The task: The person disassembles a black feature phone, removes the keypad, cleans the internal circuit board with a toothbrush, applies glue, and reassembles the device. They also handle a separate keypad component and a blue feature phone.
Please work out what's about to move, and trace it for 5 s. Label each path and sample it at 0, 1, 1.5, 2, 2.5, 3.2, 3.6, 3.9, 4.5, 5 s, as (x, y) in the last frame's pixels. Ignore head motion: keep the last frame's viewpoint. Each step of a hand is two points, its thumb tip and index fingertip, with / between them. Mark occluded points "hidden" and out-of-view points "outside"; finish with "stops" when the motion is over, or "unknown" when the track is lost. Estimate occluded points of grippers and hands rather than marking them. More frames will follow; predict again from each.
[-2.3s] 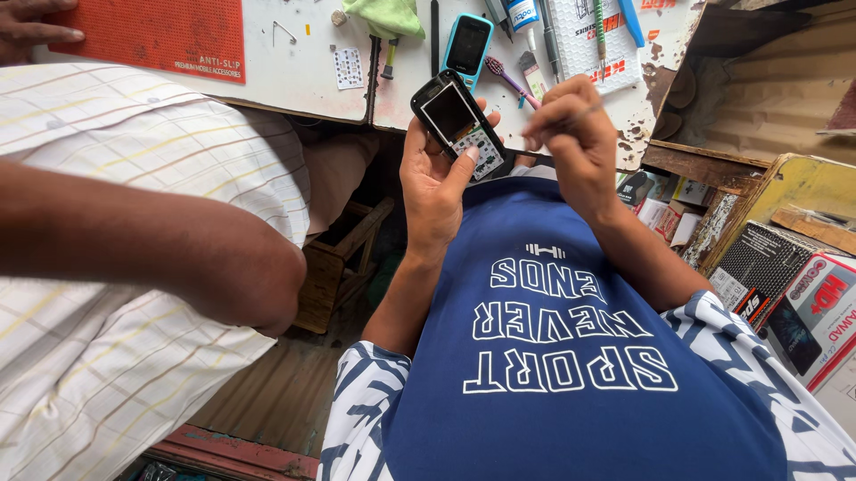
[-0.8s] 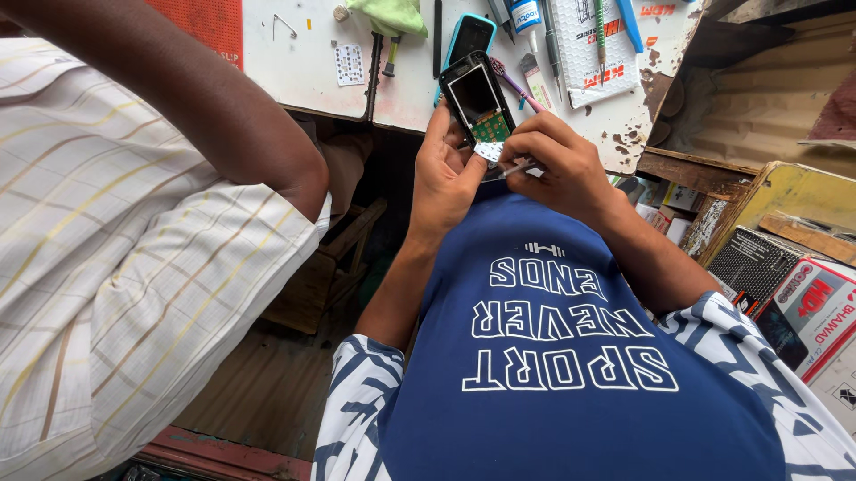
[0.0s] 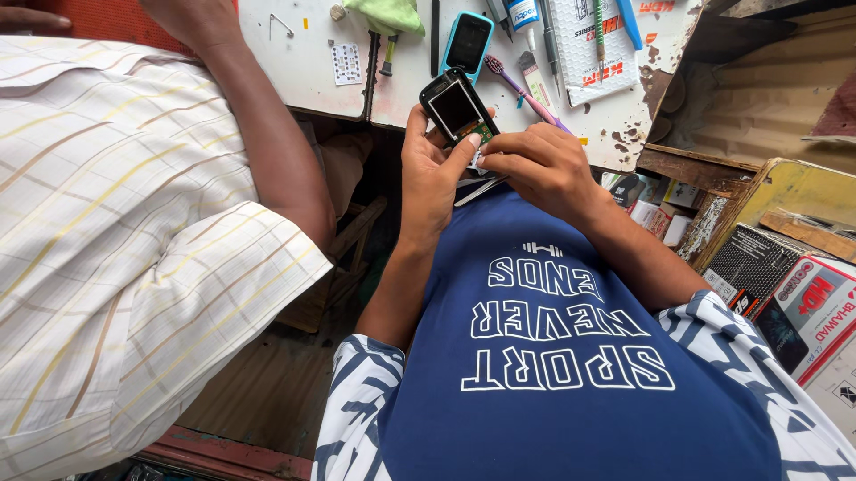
black feature phone: (463, 120) (460, 117) (464, 118) (461, 116) (461, 113) (450, 107) (396, 129) (414, 139) (437, 149) (499, 80)
white keypad dome sheet: (479, 160) (470, 164) (476, 173) (478, 179) (483, 177) (519, 164) (612, 97) (663, 54) outside (592, 85)
metal tweezers: (479, 192) (485, 182) (479, 196) (479, 214) (481, 218) (583, 130) (663, 69) (723, 11) (630, 30) (555, 44)
left hand: (476, 136)/(455, 97) (474, 133)/(452, 98) (476, 132)/(452, 96) (470, 129)/(446, 94) (471, 128)/(447, 93) (458, 122)/(434, 84) (408, 140)/(383, 104) (424, 149)/(404, 115) (448, 157)/(436, 122) (537, 107)/(500, 59)
right hand: (498, 167)/(489, 158) (494, 167)/(491, 161) (497, 169)/(486, 169) (499, 180)/(484, 184) (503, 184)/(488, 189) (540, 151)/(542, 148) (616, 102)/(621, 91) (670, 44)/(674, 39) outside (573, 90)/(568, 80)

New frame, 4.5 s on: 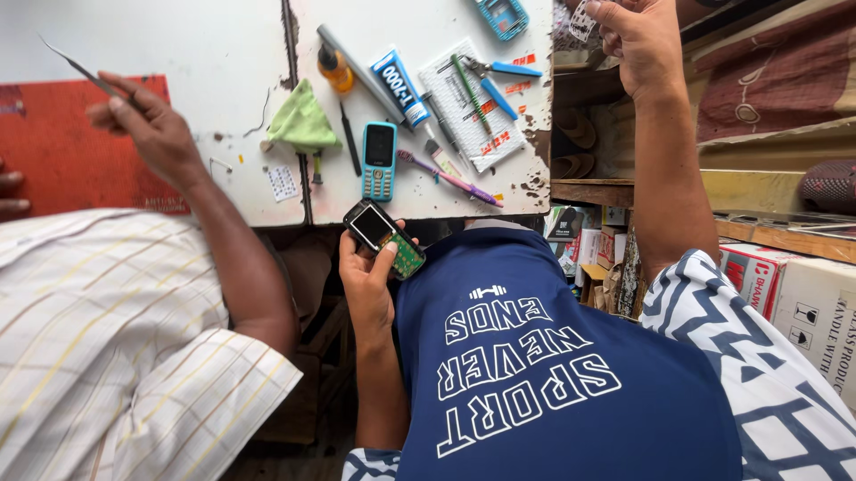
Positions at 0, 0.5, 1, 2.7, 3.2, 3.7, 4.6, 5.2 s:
black feature phone: (384, 239) (415, 174) (415, 173) (386, 190) (389, 188) (397, 175) (396, 168) (396, 167)
white keypad dome sheet: (582, 20) (480, 168) (465, 171) (445, 171) (445, 171) (445, 171) (441, 163) (441, 163)
metal tweezers: (503, 113) (452, 137) (439, 120) (444, 112) stops
left hand: (395, 244)/(377, 217) (453, 187)/(412, 159) (448, 181)/(417, 156) (416, 185)/(380, 163) (421, 184)/(385, 163) (430, 175)/(396, 153) (429, 168)/(399, 152) (429, 168)/(396, 152)
right hand: (590, 8)/(605, 14) (481, 163)/(475, 156) (462, 168)/(454, 162) outside unknown

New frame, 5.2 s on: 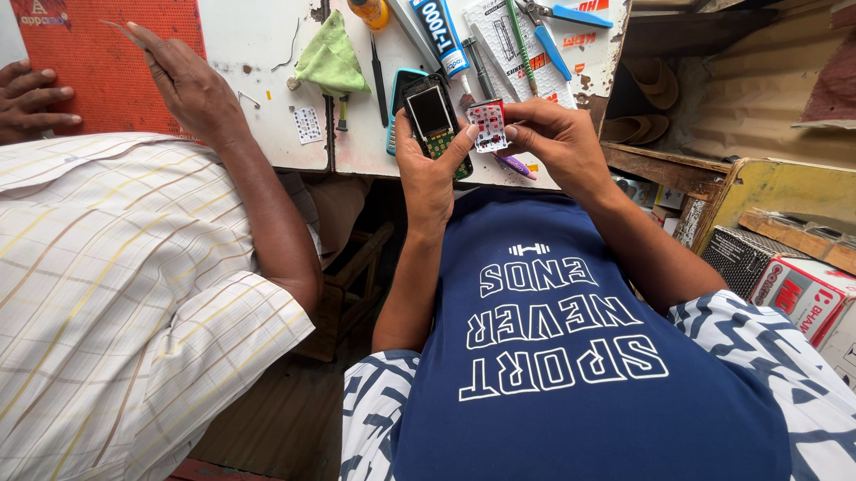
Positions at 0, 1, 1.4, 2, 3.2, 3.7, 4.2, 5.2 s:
black feature phone: (436, 124) (431, 126) (434, 130) (439, 126) (435, 125) (443, 140) (423, 153) (416, 158)
white keypad dome sheet: (487, 128) (485, 129) (488, 133) (501, 140) (490, 141) hidden hidden hidden
small red-edged phone component: (487, 115) (486, 117) (488, 120) (502, 128) (488, 130) hidden hidden hidden
left hand: (473, 130)/(439, 107) (472, 127)/(435, 112) (475, 130)/(437, 115) (484, 134)/(439, 109) (476, 128)/(438, 109) (465, 136)/(443, 116) (368, 153)/(417, 123) (356, 170)/(407, 123)
right hand: (509, 130)/(495, 112) (512, 124)/(493, 115) (504, 129)/(495, 116) (512, 126)/(508, 124) (507, 142)/(490, 130) unknown

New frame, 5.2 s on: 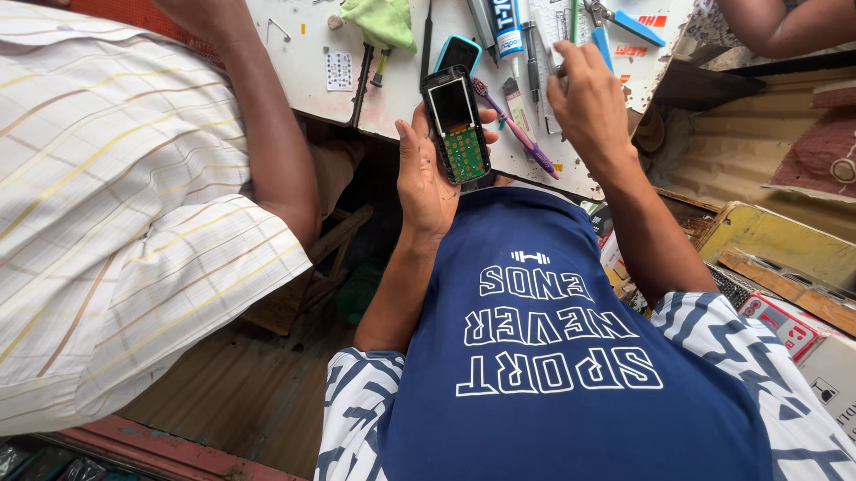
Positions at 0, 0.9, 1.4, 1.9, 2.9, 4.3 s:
black feature phone: (456, 127) (473, 121) (415, 156) (414, 157) (472, 124) (468, 119)
metal tweezers: (548, 47) (598, 148) (545, 57) (569, 74) stops
orange squeeze bottle with black nozzle: hidden hidden hidden hidden (589, 143) (555, 176)
left hand: (394, 123)/(454, 89) (435, 121)/(455, 73) (385, 162)/(373, 110) (382, 167)/(369, 117) (399, 136)/(445, 76) (395, 135)/(443, 79)
right hand: (551, 77)/(558, 46) (555, 155)/(573, 137) (547, 69)/(557, 44) unknown

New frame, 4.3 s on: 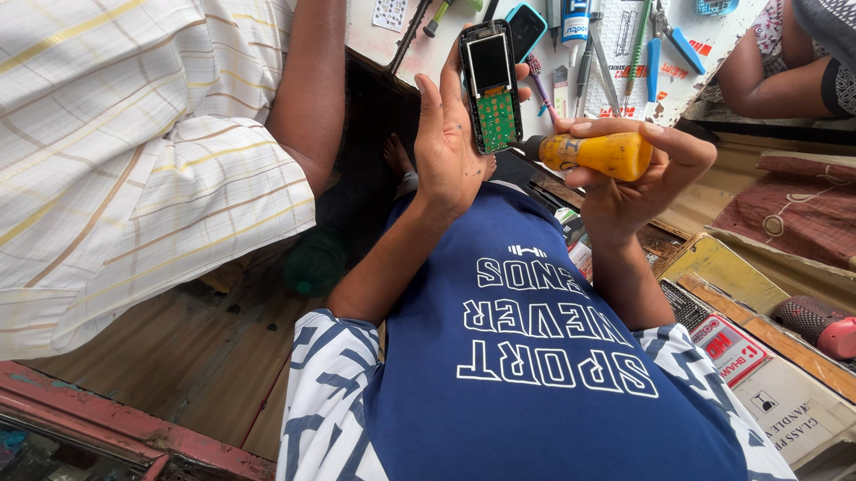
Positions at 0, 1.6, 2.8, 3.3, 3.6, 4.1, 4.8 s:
black feature phone: (491, 87) (446, 90) (472, 91) (472, 91) (469, 92) (469, 85) (477, 95)
pink and purple toothbrush: (544, 94) (544, 94) (501, 171) (533, 145) (533, 179) (535, 170) (513, 166)
left hand: (411, 83)/(474, 38) (370, 83)/(422, 30) (415, 85)/(447, 39) (417, 86)/(445, 39) (418, 78)/(442, 35) (421, 77)/(445, 33) (428, 81)/(457, 35)

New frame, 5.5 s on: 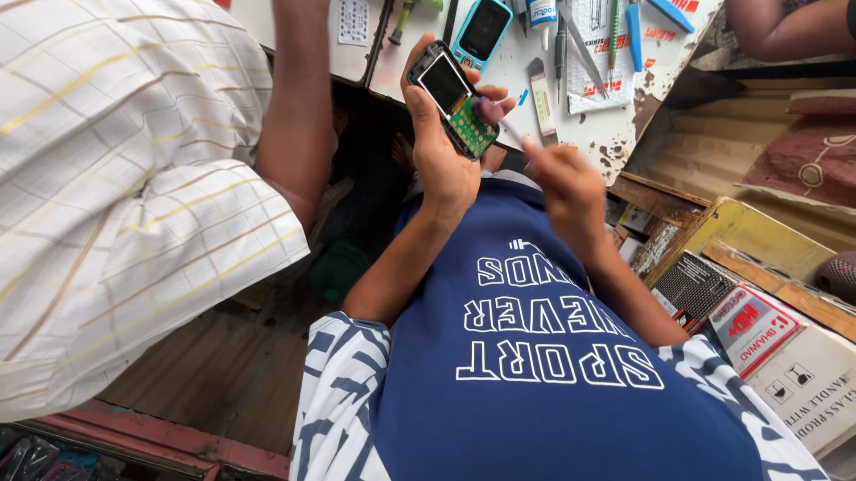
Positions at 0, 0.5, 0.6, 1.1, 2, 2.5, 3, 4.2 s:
black feature phone: (453, 100) (449, 100) (449, 98) (461, 101) (469, 112) (494, 159) (503, 157) (506, 157)
pink and purple toothbrush: (523, 140) (506, 187) (535, 151) (524, 167) (541, 171) (579, 116) (564, 117) (580, 122)
left hand: (405, 99)/(427, 44) (397, 95)/(426, 43) (397, 96)/(425, 42) (407, 104)/(436, 50) (421, 102)/(455, 57) (470, 117)/(517, 97) (484, 116)/(527, 102) (487, 115)/(531, 100)
right hand: (531, 183)/(517, 157) (532, 196)/(521, 169) (536, 191)/(525, 165) (540, 192)/(529, 182) (563, 179)/(556, 162) (607, 129)/(595, 118) (597, 133)/(590, 122) (594, 129)/(594, 116)

